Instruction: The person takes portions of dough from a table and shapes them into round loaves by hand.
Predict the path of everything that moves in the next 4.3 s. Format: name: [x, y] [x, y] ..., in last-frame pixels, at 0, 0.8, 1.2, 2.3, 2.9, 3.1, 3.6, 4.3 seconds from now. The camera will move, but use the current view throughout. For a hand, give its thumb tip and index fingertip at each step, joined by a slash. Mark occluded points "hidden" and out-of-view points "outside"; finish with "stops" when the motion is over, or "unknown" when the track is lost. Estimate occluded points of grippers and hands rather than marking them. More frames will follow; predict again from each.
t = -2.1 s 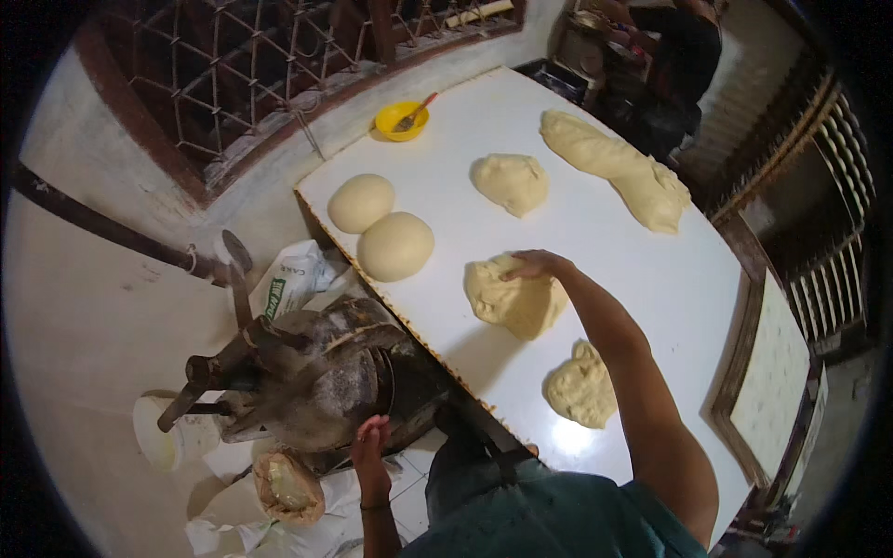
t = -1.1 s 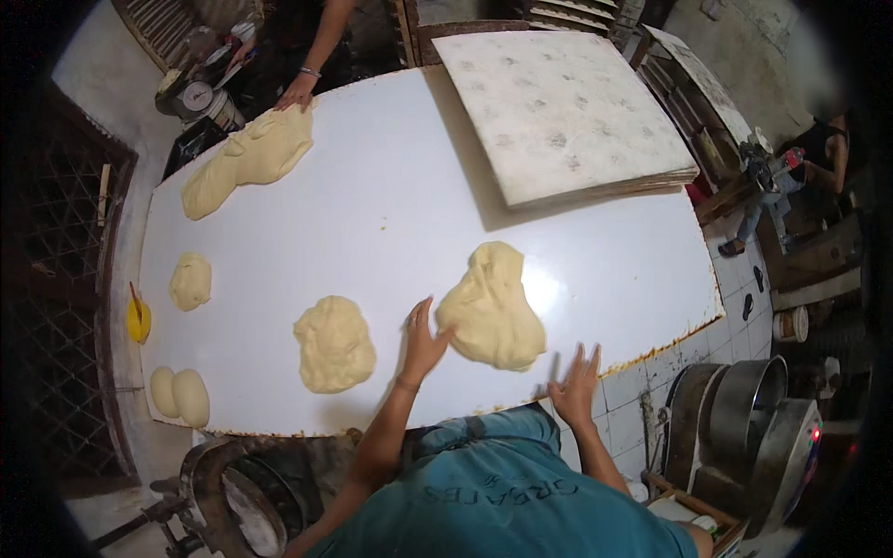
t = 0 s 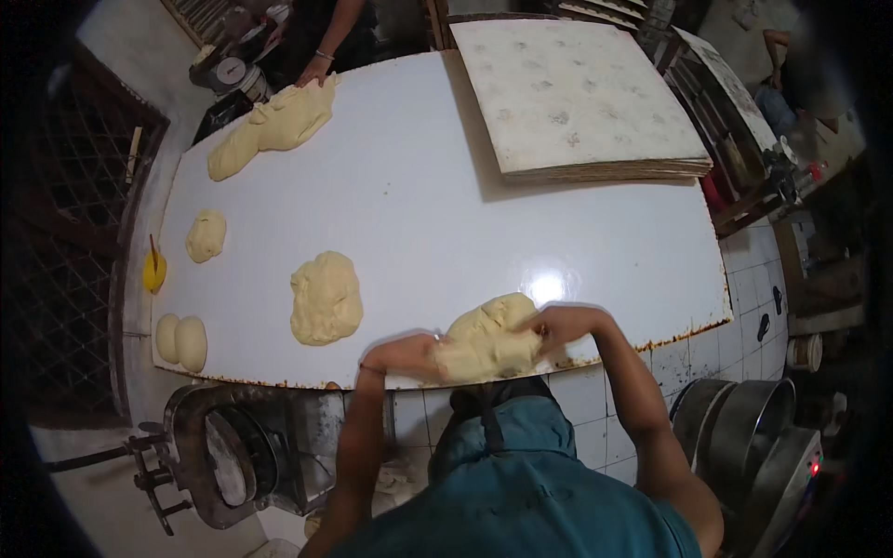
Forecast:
large portion of pale dough: [488, 339] [447, 218] [471, 350] [470, 251] [474, 259] [468, 265] [456, 271] [483, 357]
left hand: [448, 367]/[454, 342] [435, 242]/[426, 228] [474, 399]/[465, 381] [454, 314]/[445, 301] [428, 229]/[396, 217] [417, 256]/[417, 259] [413, 321]/[409, 322] [469, 307]/[457, 305]
right hand: [539, 351]/[520, 326] [461, 243]/[463, 200] [507, 404]/[499, 371] [482, 308]/[486, 278] [500, 226]/[521, 201] [494, 246]/[501, 223] [433, 218]/[427, 209] [473, 304]/[473, 306]

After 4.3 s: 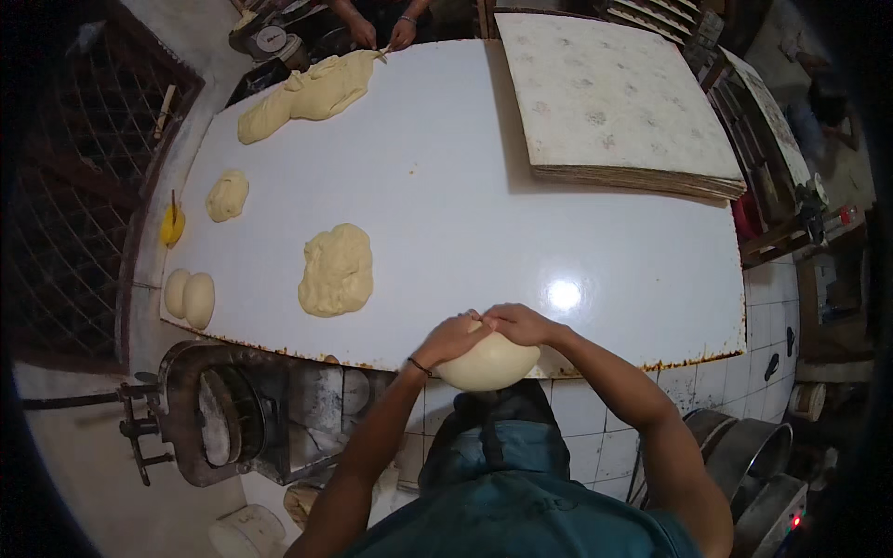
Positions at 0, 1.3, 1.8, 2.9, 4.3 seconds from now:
large portion of pale dough: [487, 357] [506, 346] [480, 285] [486, 315] [243, 306]
large portion of pale dough: [336, 271] [336, 271] [336, 271] [336, 271] [362, 275]
left hand: [480, 304]/[469, 300] [498, 301]/[489, 304] [435, 320]/[453, 300] [421, 326]/[436, 300] [244, 284]/[230, 280]
right hand: [485, 301]/[485, 303] [497, 298]/[498, 298] [495, 245]/[473, 246] [519, 270]/[491, 272] [341, 251]/[356, 241]

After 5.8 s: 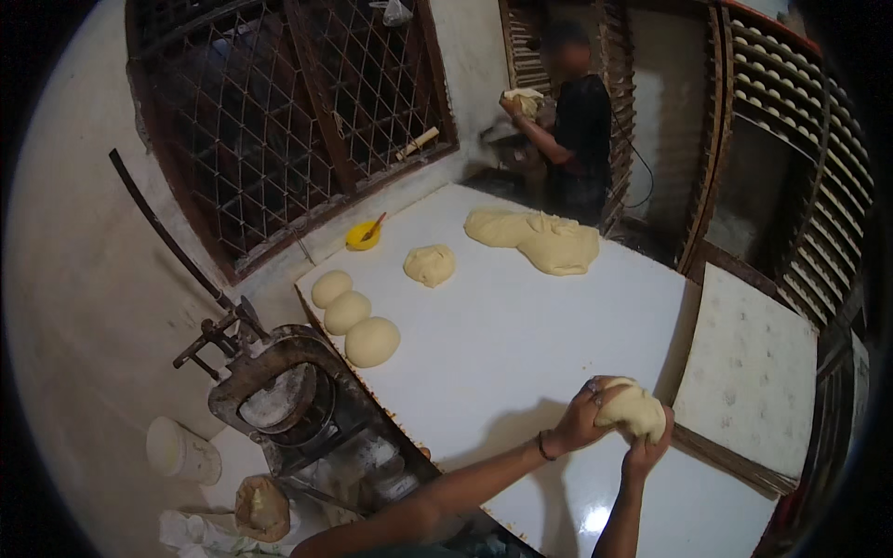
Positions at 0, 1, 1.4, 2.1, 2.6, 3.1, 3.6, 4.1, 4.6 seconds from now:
large portion of pale dough: [629, 410] [576, 447] [618, 405] [543, 476] [545, 447] [583, 459] [553, 461] [571, 432] [549, 467]
left hand: [621, 417]/[622, 387] [591, 440]/[595, 424] [605, 414]/[607, 392] [549, 463]/[547, 433] [587, 433]/[587, 427] [550, 488]/[552, 462] [576, 435]/[572, 407] [563, 391]/[577, 410] [553, 416]/[552, 417]
right hand: [635, 425]/[646, 406] [571, 474]/[608, 462] [613, 422]/[635, 406] [551, 486]/[589, 474] [575, 444]/[595, 435] [545, 488]/[574, 469] [587, 454]/[614, 448] [602, 419]/[582, 416] [589, 426]/[584, 431]

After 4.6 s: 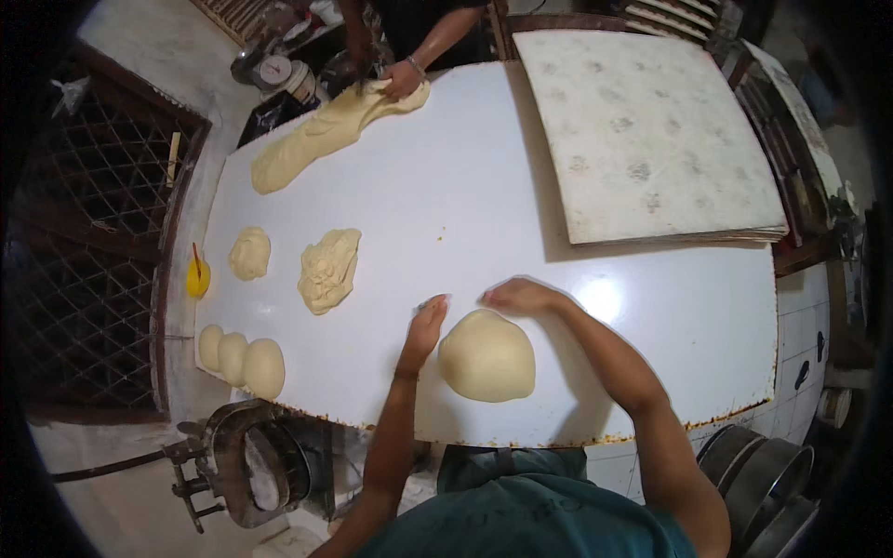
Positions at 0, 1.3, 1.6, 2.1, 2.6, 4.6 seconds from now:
large portion of pale dough: [487, 357] [494, 350] [500, 355] [525, 387] [498, 338] [309, 395]
left hand: [446, 313]/[449, 309] [424, 370]/[434, 358] [472, 318]/[473, 330] [472, 356]/[466, 343] [443, 353]/[450, 341] [325, 393]/[306, 380]
right hand: [491, 296]/[494, 298] [474, 294]/[470, 295] [490, 317]/[491, 324] [565, 334]/[553, 327] [498, 272]/[490, 272] [388, 307]/[389, 305]

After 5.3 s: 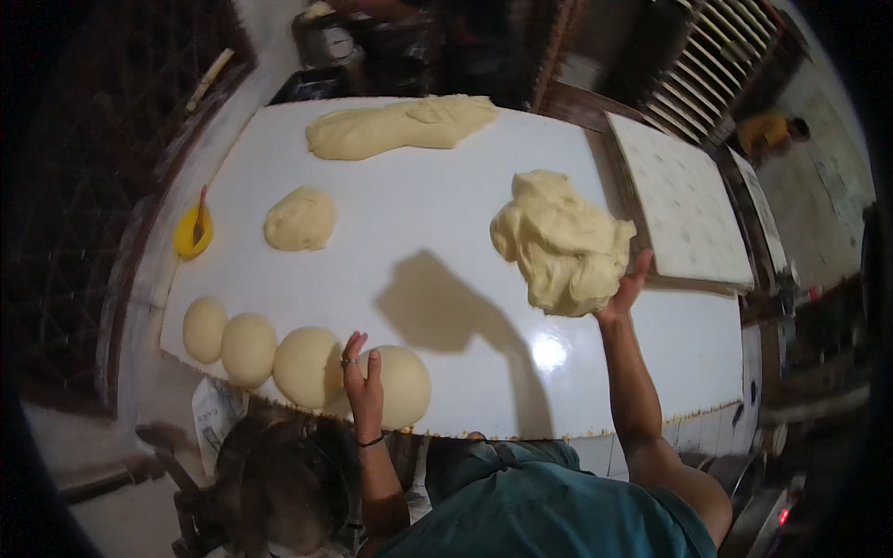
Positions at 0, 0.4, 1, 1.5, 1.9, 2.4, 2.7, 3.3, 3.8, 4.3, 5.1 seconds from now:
large portion of pale dough: [562, 246] [551, 348] [668, 258] [612, 378] [614, 375] [589, 335] [593, 325] [617, 386] [592, 338] [583, 312] [584, 346]
left hand: [379, 355]/[370, 339] [521, 415]/[530, 379] [637, 269]/[626, 248] [605, 410]/[586, 401] [576, 386]/[562, 375] [585, 332]/[580, 316] [571, 291]/[566, 297] [600, 382]/[589, 378] [575, 293]/[548, 271] [569, 308]/[548, 309] [582, 288]/[564, 306]
right hand: [646, 260]/[592, 234] [567, 441]/[583, 408] [636, 285]/[649, 238] [609, 416]/[612, 398] [631, 377]/[620, 362] [579, 353]/[603, 324] [587, 295]/[582, 284] [612, 405]/[623, 372] [602, 302]/[614, 287] [583, 307]/[573, 305] [567, 303]/[560, 305]

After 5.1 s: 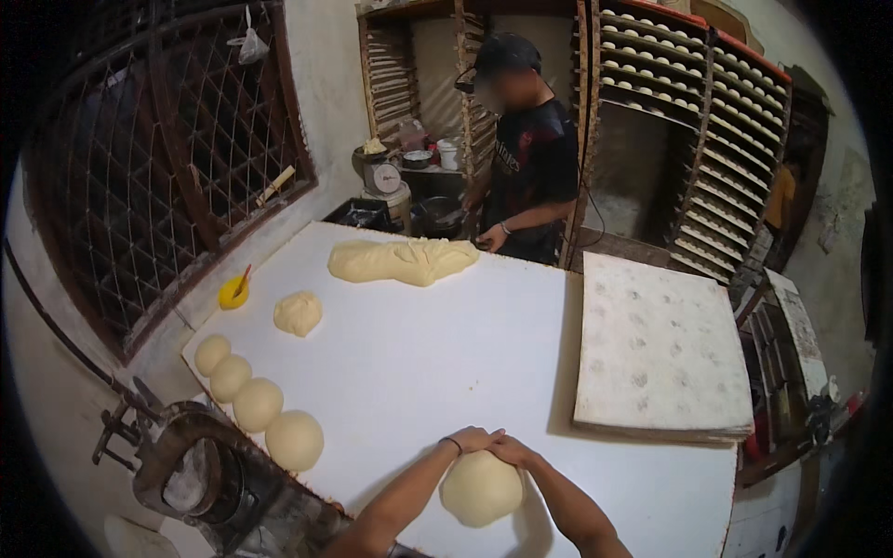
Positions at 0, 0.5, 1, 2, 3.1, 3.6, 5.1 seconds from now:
large portion of pale dough: [481, 487] [486, 535] [481, 517] [463, 507] [474, 476] [450, 527] [460, 533]
left hand: [504, 433]/[490, 448] [496, 494]/[487, 491] [509, 494]/[495, 505] [466, 480]/[454, 454] [476, 425]/[472, 436] [486, 496]/[476, 492] [455, 499]/[451, 491]
right hand: [481, 443]/[485, 446] [487, 504]/[493, 496] [509, 502]/[506, 497] [468, 497]/[494, 474] [496, 433]/[484, 447] [483, 499]/[489, 493] [479, 501]/[481, 494]

